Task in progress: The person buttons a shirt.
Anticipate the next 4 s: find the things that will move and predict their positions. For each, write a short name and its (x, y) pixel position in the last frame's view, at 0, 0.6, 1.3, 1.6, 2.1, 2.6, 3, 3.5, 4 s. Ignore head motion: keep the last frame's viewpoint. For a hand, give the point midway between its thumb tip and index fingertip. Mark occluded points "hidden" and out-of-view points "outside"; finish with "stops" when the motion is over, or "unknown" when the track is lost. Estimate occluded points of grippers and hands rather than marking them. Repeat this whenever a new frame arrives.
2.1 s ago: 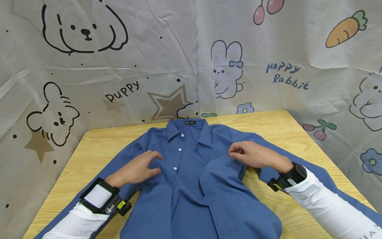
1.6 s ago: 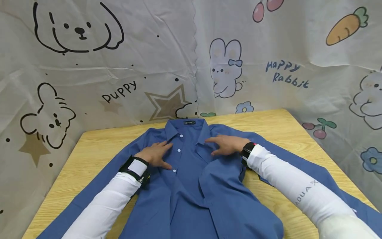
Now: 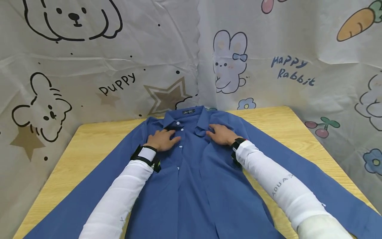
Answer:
blue button-up shirt: (192, 171) (190, 175) (191, 179) (191, 181) (190, 176) (191, 178) (190, 179) (191, 180) (192, 186)
left hand: (174, 133) (176, 164) (173, 162) (168, 163) (165, 164) (166, 168) (164, 170) (157, 174) (165, 182)
right hand: (203, 129) (197, 161) (175, 172) (172, 173) (177, 154) (179, 160) (176, 164) (183, 166) (179, 181)

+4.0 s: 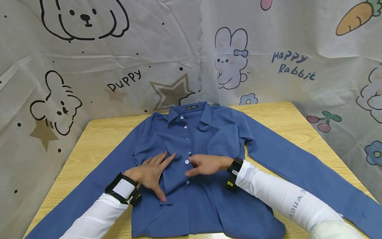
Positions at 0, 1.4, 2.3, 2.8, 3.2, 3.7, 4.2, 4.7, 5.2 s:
blue button-up shirt: (195, 177) (196, 166) (200, 166) (199, 166) (201, 165) stops
left hand: (170, 172) (168, 177) (188, 178) (188, 174) (195, 146) (203, 137) (196, 125) (193, 102) (195, 100)
right hand: (183, 171) (188, 192) (216, 175) (212, 160) (212, 160) (213, 164) (215, 167) (215, 168) (219, 169)

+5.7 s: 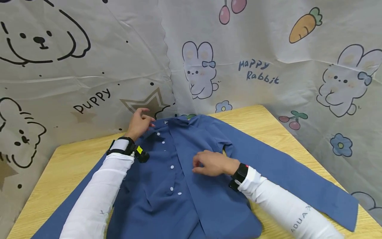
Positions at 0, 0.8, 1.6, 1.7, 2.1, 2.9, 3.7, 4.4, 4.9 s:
left hand: (148, 113) (135, 120) (148, 141) stops
right hand: (191, 168) (180, 134) stops

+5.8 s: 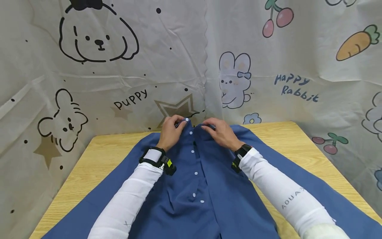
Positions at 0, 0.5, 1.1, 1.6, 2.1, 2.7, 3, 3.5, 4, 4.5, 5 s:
left hand: (182, 121) (189, 126) (188, 132) (187, 134) (189, 133) (190, 135) (189, 135) (191, 136) (191, 135) (193, 140) (193, 141)
right hand: (197, 127) (193, 132) (198, 130) (196, 132) (191, 139) (193, 137) (193, 137) (193, 137) (193, 138) (194, 141) (194, 142)

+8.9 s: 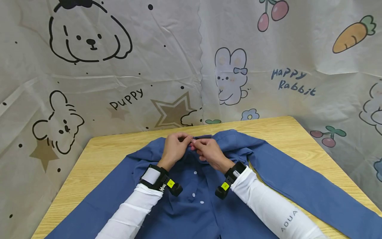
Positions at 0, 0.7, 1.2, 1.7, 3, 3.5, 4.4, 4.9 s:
left hand: (188, 136) (186, 138) (186, 135) (184, 139) (187, 139) (191, 130) (185, 119) (187, 135)
right hand: (188, 143) (187, 144) (187, 141) (187, 142) (189, 143) (191, 135) (199, 128) (202, 124)

